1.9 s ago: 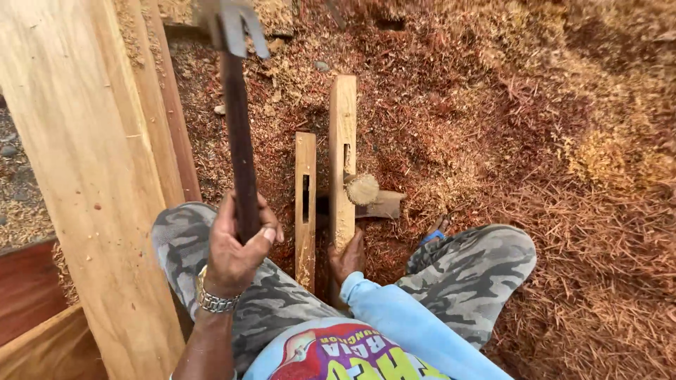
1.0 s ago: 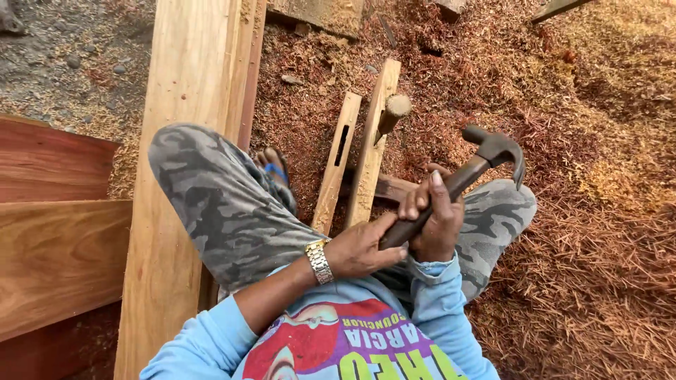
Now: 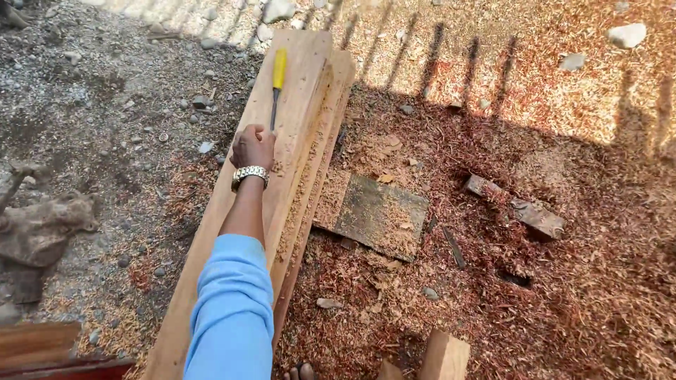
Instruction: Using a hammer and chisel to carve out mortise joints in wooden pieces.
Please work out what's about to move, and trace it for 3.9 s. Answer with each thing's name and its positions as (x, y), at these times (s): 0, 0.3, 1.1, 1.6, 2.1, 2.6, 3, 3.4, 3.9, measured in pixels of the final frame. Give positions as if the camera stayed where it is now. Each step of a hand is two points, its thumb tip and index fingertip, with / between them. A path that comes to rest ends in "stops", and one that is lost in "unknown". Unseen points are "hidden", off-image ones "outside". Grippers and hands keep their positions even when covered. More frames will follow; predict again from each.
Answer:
narrow chisel with yellow handle: (278, 87) (280, 108) (236, 366) stops
longer wooden piece with mortise: (444, 357) (444, 357) (444, 357) (444, 357) (444, 357) (444, 357) outside outside outside
shorter wooden piece with mortise: (389, 370) (389, 370) (389, 370) (389, 370) outside outside outside outside outside
left hand: (274, 134)/(266, 132) (268, 152)/(261, 154) outside outside outside outside outside outside outside

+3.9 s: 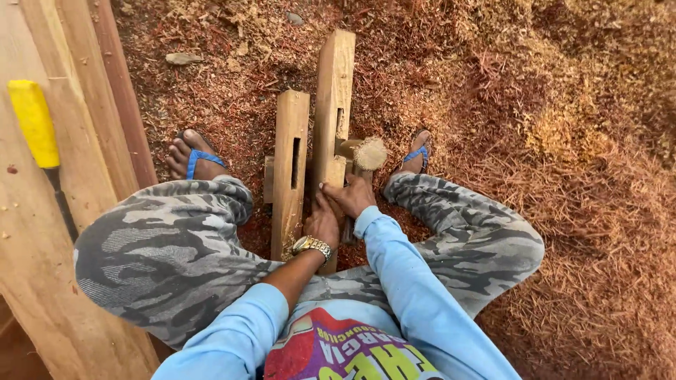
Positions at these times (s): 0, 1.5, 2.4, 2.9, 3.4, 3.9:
claw hammer with dark wooden handle: (350, 227) (385, 231) (544, 182) (536, 178) (548, 189) (541, 197)
wide chisel with round wooden handle: (360, 152) (360, 152) (354, 160) (379, 98) (411, 129) (411, 129)
longer wooden piece with mortise: (330, 158) (332, 165) (342, 164) stops
left hand: (328, 218)/(311, 185) (342, 198)/(327, 174) (383, 151)/(369, 134) (401, 135)/(394, 114) (440, 167)/(425, 147) (436, 157)/(423, 138)
right hand: (322, 185)/(338, 179) (355, 198)/(356, 180) (480, 174)/(469, 184) (470, 179)/(461, 183) (486, 190)/(472, 179) (483, 199)/(503, 176)

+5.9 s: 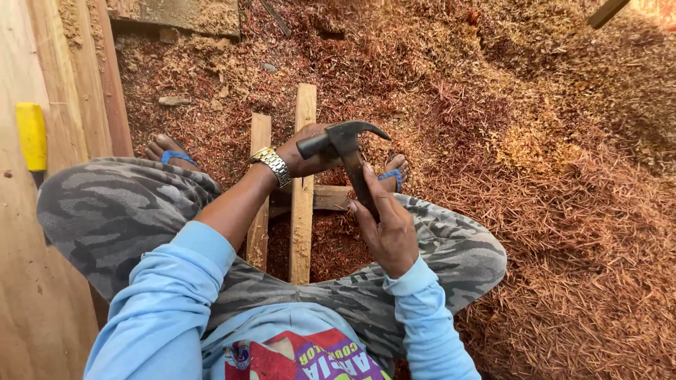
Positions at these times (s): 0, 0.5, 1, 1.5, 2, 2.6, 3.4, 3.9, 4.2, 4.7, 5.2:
claw hammer with dark wooden handle: (356, 174) (351, 174) (355, 174) (356, 178) (385, 185) (394, 194) (366, 167) (397, 174) (393, 181) (385, 175) (361, 172)
wide chisel with round wooden handle: hidden (324, 154) (325, 152) (322, 125) (320, 112) (331, 126) hidden hidden (331, 127) (330, 128) (324, 149)
left hand: (343, 160)/(346, 146) (343, 159)/(346, 150) (341, 158)/(344, 142) (336, 150)/(339, 129) (353, 154)/(348, 136) (349, 144)/(344, 132) (347, 150)/(349, 138) (359, 154)/(360, 124) (347, 147)/(352, 133) (350, 155)/(352, 134) (338, 157)/(337, 139)
right hand: (355, 204)/(369, 166) (352, 205)/(366, 167) (351, 207)/(365, 166) (353, 209)/(368, 171) (371, 217)/(399, 183) (373, 224)/(407, 190) (361, 201)/(392, 167) (381, 210)/(419, 175) (376, 216)/(410, 180) (371, 207)/(403, 173) (361, 203)/(386, 172)

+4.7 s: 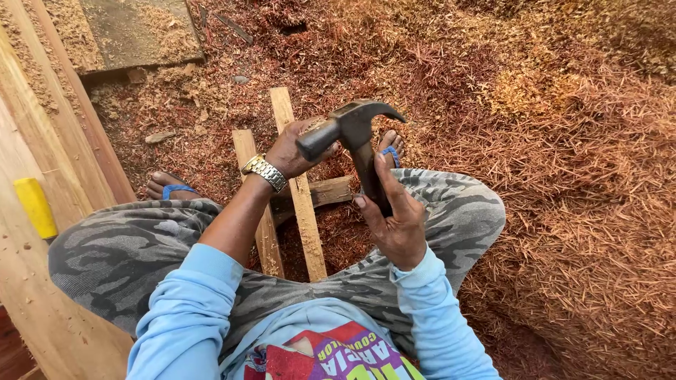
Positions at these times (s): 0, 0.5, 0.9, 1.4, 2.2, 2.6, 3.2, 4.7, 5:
claw hammer with dark wooden handle: (364, 164) (340, 166) (347, 171) (349, 177) (363, 181) (359, 170) (467, 209) (465, 217) (454, 216)
wide chisel with round wooden handle: (309, 129) (310, 150) (301, 135) (303, 145) (303, 143) (317, 204) (276, 145) (289, 180) (258, 147)
left hand: (335, 150)/(332, 129) (326, 155)/(321, 137) (322, 157)/(321, 135) (315, 152)/(315, 139) (317, 160)/(313, 147) (326, 209)/(333, 204) (305, 142)/(295, 136) (311, 173)/(299, 173) (280, 135)/(270, 132)
right hand: (359, 198)/(381, 157) (349, 196)/(364, 160) (344, 203)/(364, 168) (351, 209)/(380, 183) (349, 205)/(370, 172) (350, 204)/(366, 167) (438, 224)/(459, 194) (445, 226)/(447, 212) (437, 225)/(440, 211)

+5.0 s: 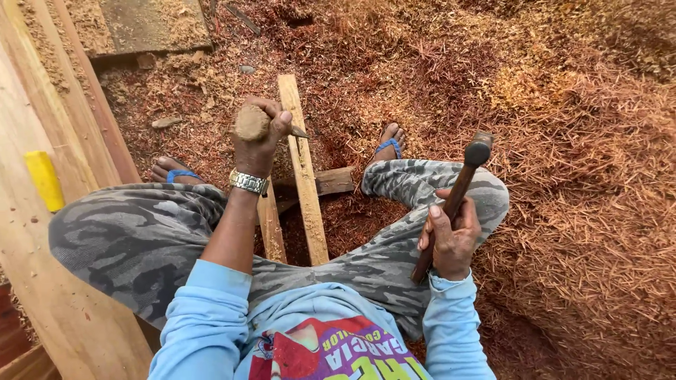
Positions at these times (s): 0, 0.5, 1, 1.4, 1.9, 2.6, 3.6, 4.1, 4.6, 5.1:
claw hammer with dark wooden handle: (456, 198) (447, 197) (443, 188) (443, 183) (456, 198) (425, 198) (457, 182) (444, 139) (429, 131) (423, 134)
wide chisel with round wooden handle: (264, 126) (274, 124) (266, 129) (282, 149) outside (50, 315) (70, 321) (80, 324) stops
narrow chisel with yellow handle: (53, 202) (53, 202) (53, 202) (53, 202) (53, 202) (53, 202) outside (291, 139) (287, 121) (285, 132)
left hand: (286, 115)/(276, 112) (306, 117)/(282, 105) (288, 130)/(279, 125) (301, 151)/(287, 149) (151, 179)/(110, 156) (119, 262)/(83, 250) (11, 101)/outside (317, 137)/(307, 142) (310, 123)/(305, 116) (314, 129)/(302, 140)
right hand: (439, 207)/(443, 195) (427, 206)/(434, 194) (421, 199)/(428, 187) (422, 196)/(429, 184) (429, 216)/(438, 208) (412, 209)/(424, 193) (436, 194)/(437, 181) (415, 150)/(421, 137) (403, 142)/(412, 141) (399, 146)/(409, 144)

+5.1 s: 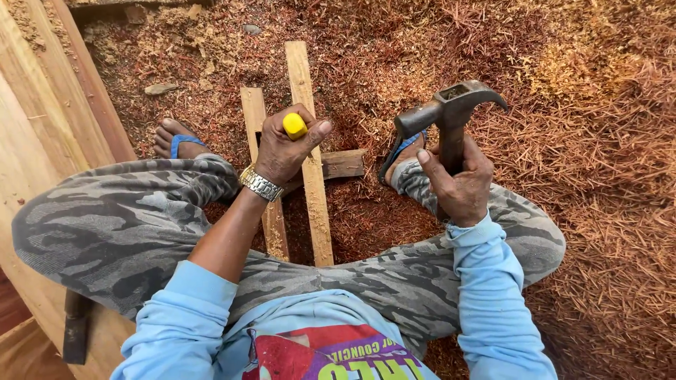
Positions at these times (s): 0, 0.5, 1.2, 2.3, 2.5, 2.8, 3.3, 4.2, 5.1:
claw hammer with dark wooden handle: (451, 142) (447, 144) (441, 147) (437, 146) (433, 146) (428, 147) (417, 161) (335, 183) (361, 198)
narrow chisel with yellow handle: (298, 131) (298, 135) (305, 138) (300, 143) (303, 142) (313, 154) (286, 151) (304, 172) (311, 161)
left hand: (330, 127)/(315, 137) (329, 130)/(313, 141) (339, 135)/(319, 133) (333, 138)/(315, 149) (337, 138)/(318, 148) (346, 151)/(328, 158) (321, 145)/(306, 153) (333, 161)/(331, 160) (337, 158)/(324, 160)
right hand: (423, 153)/(433, 151) (420, 153)/(431, 152) (414, 155)/(428, 152) (410, 156)/(425, 154) (409, 158)/(422, 154) (400, 161)/(412, 158) (396, 175)/(412, 170) (347, 205)/(352, 186) (361, 195)/(373, 188)

